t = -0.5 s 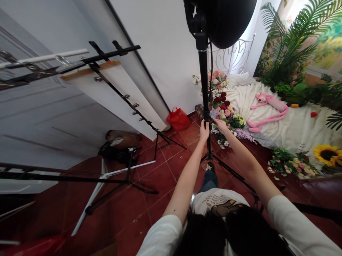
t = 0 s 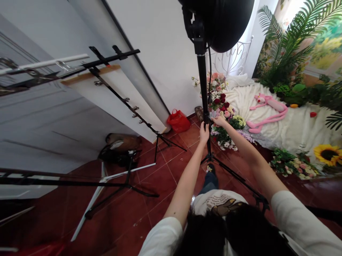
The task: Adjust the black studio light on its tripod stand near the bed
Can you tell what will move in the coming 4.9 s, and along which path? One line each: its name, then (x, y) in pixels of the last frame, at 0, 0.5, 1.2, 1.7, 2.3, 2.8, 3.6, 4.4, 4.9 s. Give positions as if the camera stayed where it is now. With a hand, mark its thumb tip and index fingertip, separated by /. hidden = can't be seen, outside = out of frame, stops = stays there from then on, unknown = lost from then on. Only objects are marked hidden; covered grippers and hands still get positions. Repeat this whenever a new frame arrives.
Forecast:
right hand: (210, 119)/(211, 123) (211, 121)/(212, 119) (212, 116)/(213, 122) (221, 146)/(220, 151) (223, 149)/(222, 151) (214, 124)/(211, 122) (213, 120)/(210, 121) (210, 120)/(210, 122) (217, 117)/(211, 122)

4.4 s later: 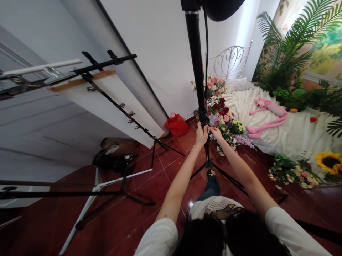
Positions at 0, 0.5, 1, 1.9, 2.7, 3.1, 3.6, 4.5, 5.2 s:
black studio light with red stripe on tripod stand: (321, 233) (321, 233) (321, 233) (321, 233) (321, 233) (321, 233) (321, 233) outside outside
black studio light with round reflector on tripod stand: (203, 115) (204, 116) (204, 118) (204, 117) (207, 116) (206, 115) (216, 144) stops
left hand: (206, 125)/(206, 125) (203, 127)/(208, 129) stops
right hand: (209, 128)/(210, 130) (217, 126)/(210, 130) (216, 127)/(210, 131) (213, 129)/(212, 131) (213, 129)/(212, 133) (233, 167)/(232, 166) (289, 214)/(286, 211) outside outside

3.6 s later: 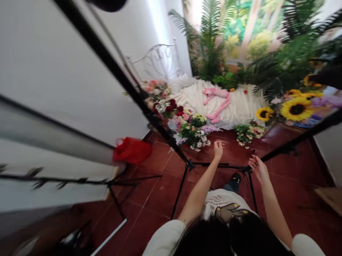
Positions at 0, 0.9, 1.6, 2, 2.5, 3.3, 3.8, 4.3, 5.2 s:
black studio light with red stripe on tripod stand: (299, 140) (331, 117) (334, 116) (341, 114) (327, 121) (311, 131) (309, 134) (313, 135) (315, 134)
right hand: (255, 157)/(253, 156) (299, 153)/(300, 158) (299, 154)/(298, 155) (311, 114)/(338, 107) (301, 124)/(306, 125) (290, 134)/(300, 132) (293, 158)/(288, 155) (298, 156)/(300, 151) (302, 156)/(295, 150)

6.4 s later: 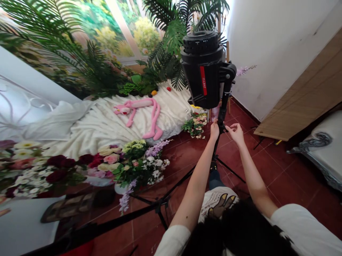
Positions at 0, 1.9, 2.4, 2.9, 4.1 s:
black studio light with red stripe on tripod stand: (222, 114) (195, 174) stops
black studio light with round reflector on tripod stand: (85, 233) outside outside outside outside
left hand: (215, 117)/(223, 121) outside/(51, 238) outside/(57, 237) outside/(56, 240) outside/(56, 241)
right hand: (226, 126)/(232, 127) (88, 219)/(91, 216) unknown

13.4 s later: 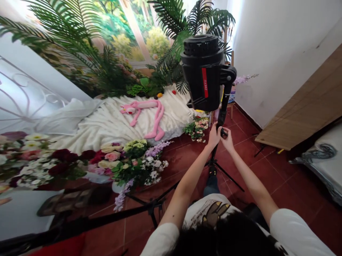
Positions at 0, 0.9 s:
black studio light with red stripe on tripod stand: (222, 115) (223, 108)

